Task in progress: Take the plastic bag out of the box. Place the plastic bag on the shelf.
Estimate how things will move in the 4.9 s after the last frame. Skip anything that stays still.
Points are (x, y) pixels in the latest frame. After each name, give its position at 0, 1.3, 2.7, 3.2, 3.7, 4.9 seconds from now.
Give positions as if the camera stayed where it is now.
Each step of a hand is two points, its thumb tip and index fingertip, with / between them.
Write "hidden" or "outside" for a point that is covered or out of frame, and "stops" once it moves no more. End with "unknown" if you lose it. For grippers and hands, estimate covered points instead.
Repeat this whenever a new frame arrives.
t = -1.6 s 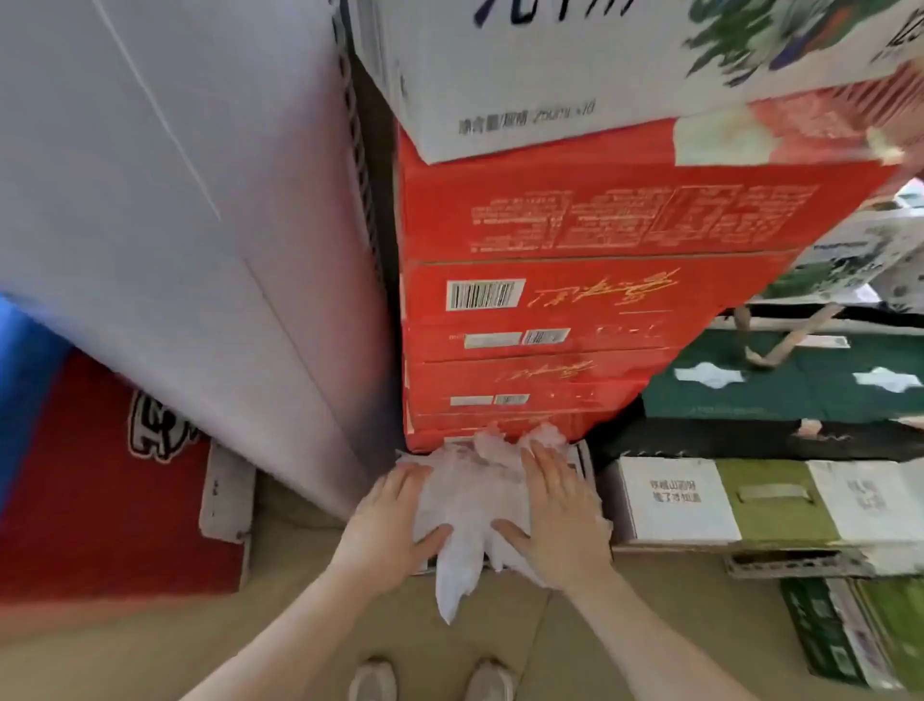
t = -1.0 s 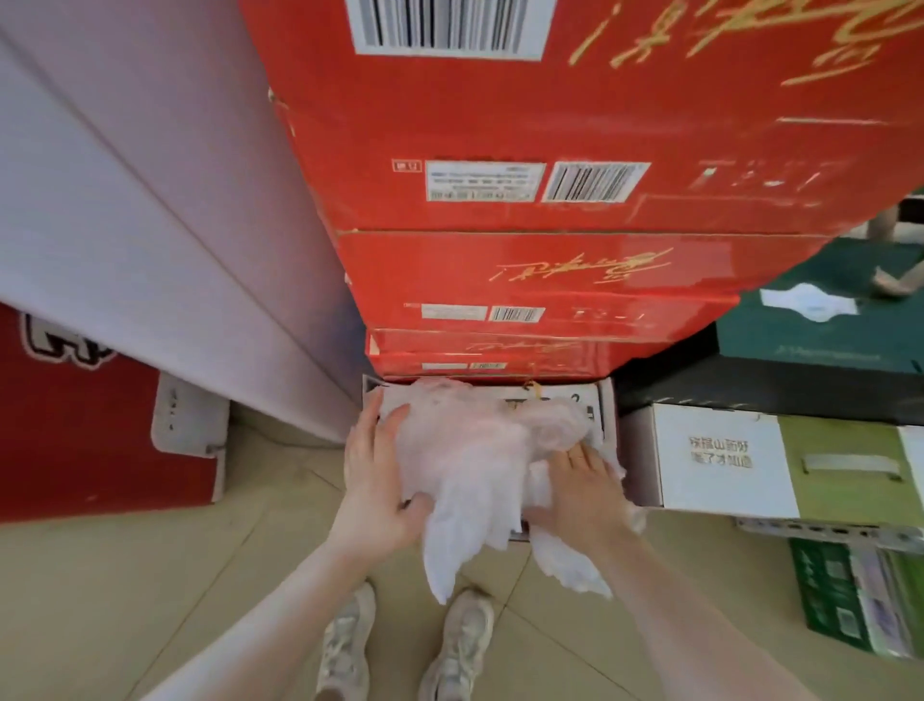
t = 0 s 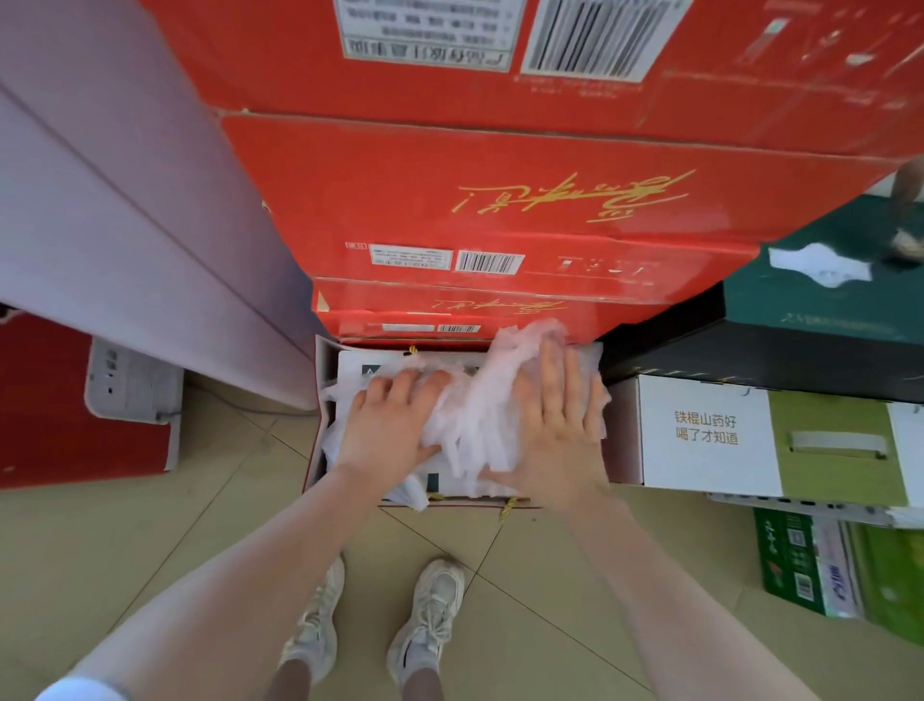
translucent white plastic bag: (397, 422) outside outside outside outside outside
translucent white plastic bag: (513, 405) outside outside outside outside hidden
left hand: (424, 479)/(428, 388) outside outside outside outside unknown
right hand: (474, 471)/(529, 360) outside outside unknown

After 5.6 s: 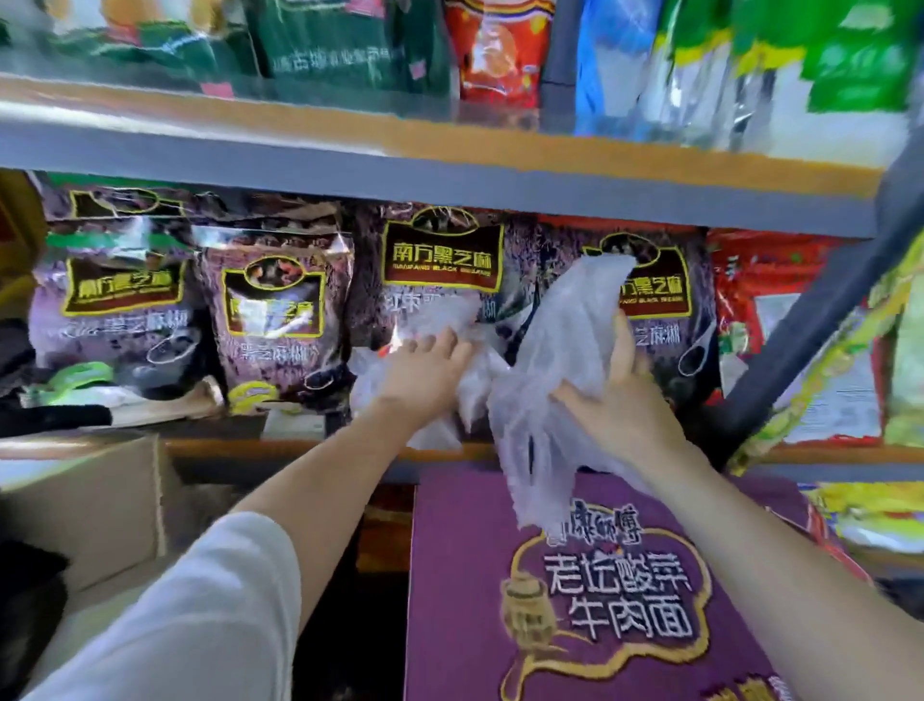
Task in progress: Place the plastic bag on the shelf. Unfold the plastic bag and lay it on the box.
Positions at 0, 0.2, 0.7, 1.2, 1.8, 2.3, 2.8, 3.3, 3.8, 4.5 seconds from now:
translucent white plastic bag: (430, 369) (451, 387) (449, 379) stops
translucent white plastic bag: (556, 383) (565, 389) (562, 423) (707, 619) outside outside outside outside outside outside
left hand: (442, 372)/(459, 336) (467, 424)/(462, 376) (557, 386)/(540, 341) (636, 564)/(680, 564) outside/(828, 651) outside outside (782, 663)/(731, 575) (637, 590)/(624, 592) outside
right hand: (553, 377)/(612, 310) (578, 381)/(594, 343) (548, 397)/(580, 348) (751, 526)/(734, 513) (891, 676)/(883, 663) (842, 606)/(846, 596) outside/(922, 677) (878, 671)/(889, 667) outside (906, 655)/outside

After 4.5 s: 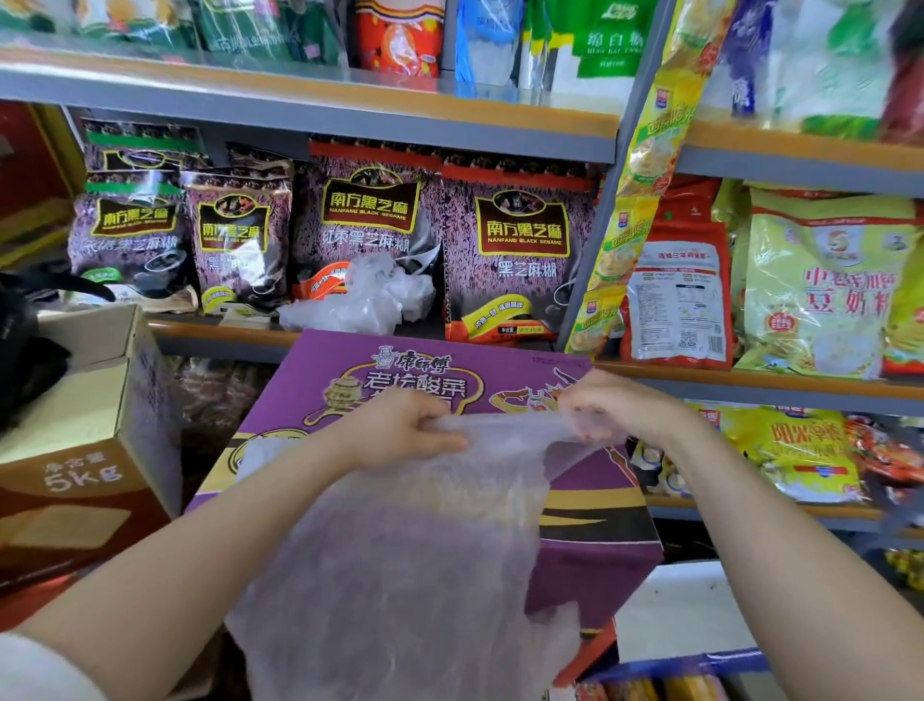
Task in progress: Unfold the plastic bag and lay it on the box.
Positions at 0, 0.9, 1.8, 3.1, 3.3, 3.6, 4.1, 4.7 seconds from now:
translucent white plastic bag: (419, 556) (495, 558) (477, 373) (448, 390) (438, 392) (423, 394) (438, 393) (481, 401)
left hand: (466, 438)/(422, 435) (418, 457)/(378, 454) (370, 303)/(366, 322) (340, 457)/(355, 453) (297, 468)/(325, 444) (472, 452)/(478, 429) (441, 438)/(438, 442) (459, 458)/(449, 456)
right hand: (552, 406)/(584, 432) (509, 422)/(511, 419) (391, 442)/(426, 421) (533, 413)/(535, 411) (524, 446)/(527, 448) (522, 475)/(523, 427) (641, 446)/(613, 416) (599, 472)/(571, 451)

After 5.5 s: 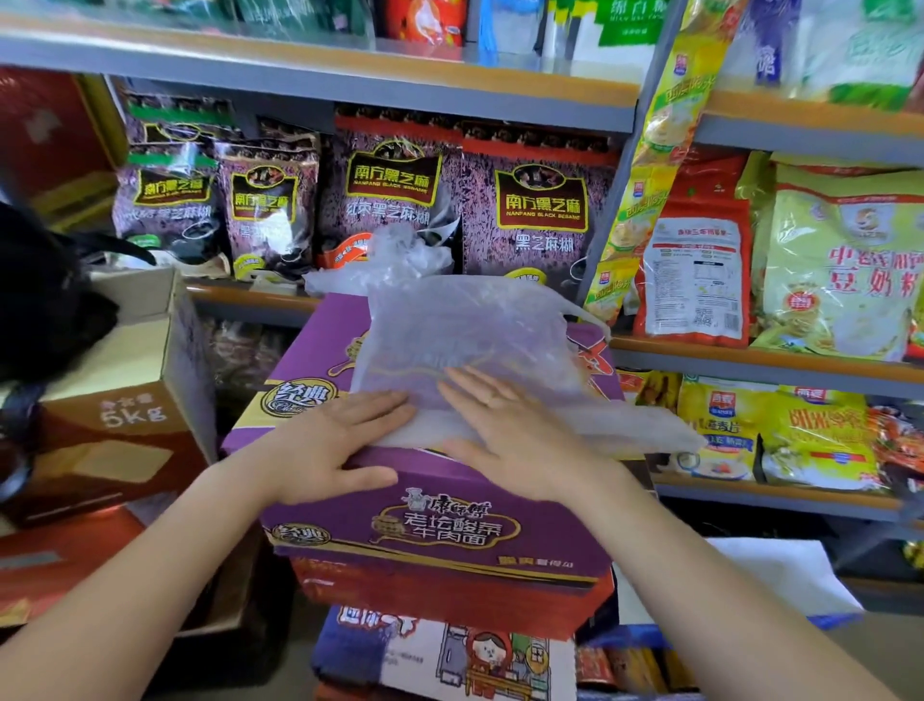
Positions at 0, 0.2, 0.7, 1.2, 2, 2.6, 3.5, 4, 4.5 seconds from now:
translucent white plastic bag: (476, 361) (471, 368) (473, 373) (483, 369) (478, 356) (452, 360) (468, 358) stops
left hand: (397, 475)/(414, 403) (391, 475)/(407, 402) (479, 438)/(465, 403) (487, 431)/(478, 395) (402, 407)/(426, 400) (320, 424)/(392, 391) (470, 432)/(461, 361) (477, 433)/(468, 368) (419, 397)/(416, 402)
right hand: (440, 439)/(438, 374) (461, 456)/(461, 389) (617, 426)/(615, 369) (626, 387)/(640, 414) (587, 431)/(554, 408) (567, 434)/(525, 402) (692, 438)/(673, 422) (579, 424)/(561, 395) (581, 416)/(577, 409)

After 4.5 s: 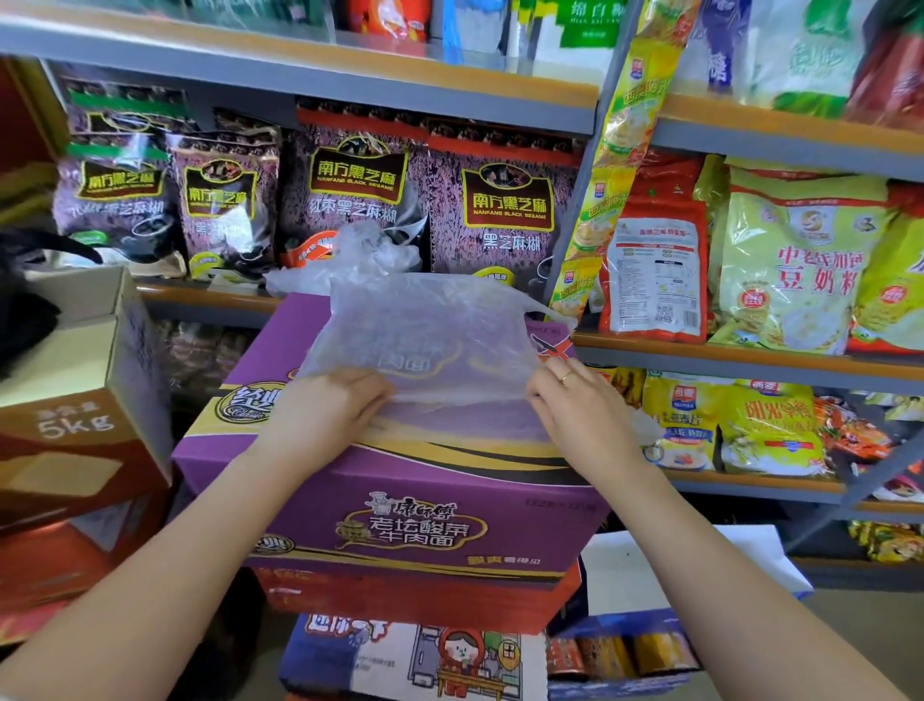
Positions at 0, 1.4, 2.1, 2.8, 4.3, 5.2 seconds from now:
translucent white plastic bag: (430, 358) (407, 357) (415, 354) (409, 379) (370, 419) (386, 436)
left hand: (382, 399)/(380, 404) (370, 408)/(369, 358) (373, 337)/(367, 332) (339, 265)/(339, 265) (427, 328)/(406, 297) (391, 321)/(380, 294)
right hand: (546, 413)/(541, 407) (377, 423)/(393, 375) (445, 351)/(449, 321) (371, 274)/(384, 282) (526, 328)/(555, 343) (456, 352)/(471, 324)

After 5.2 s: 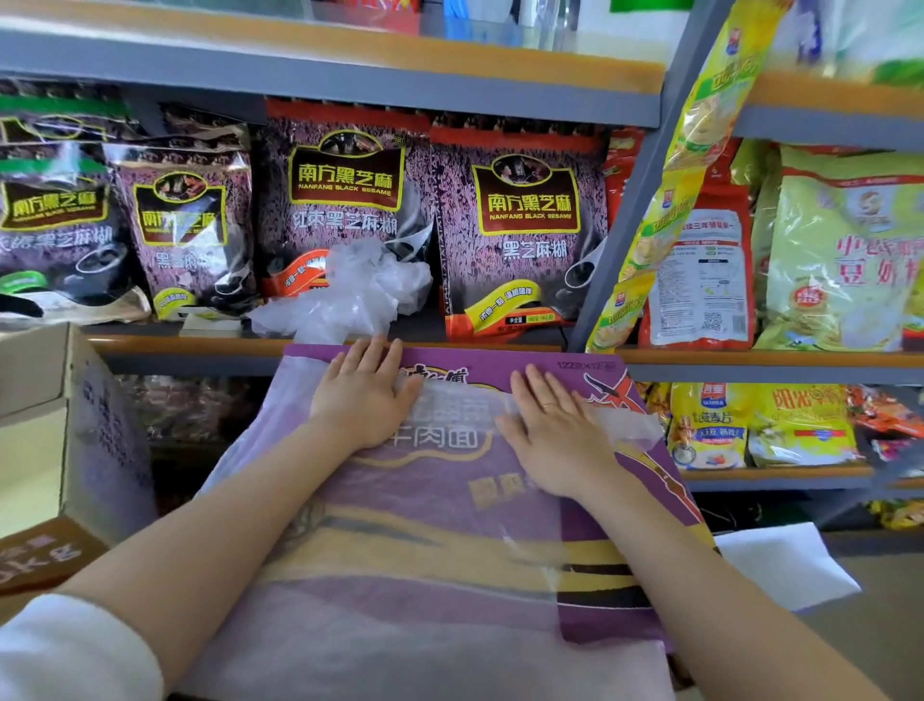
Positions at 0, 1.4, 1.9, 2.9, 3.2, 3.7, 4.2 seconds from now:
translucent white plastic bag: (426, 520) (492, 480) (478, 489) (484, 525) (488, 577) (502, 480) (487, 479)
left hand: (416, 373)/(396, 335) (416, 362)/(379, 360) (413, 388)/(421, 336) (403, 671)/(429, 619) (330, 600)/(335, 576) (338, 510)/(329, 417) (410, 517)/(409, 411)
right hand: (503, 410)/(512, 368) (547, 334)/(543, 317) (478, 387)/(492, 349) (524, 607)/(509, 564) (494, 534)/(528, 547) (466, 423)/(484, 440) (475, 413)/(476, 419)

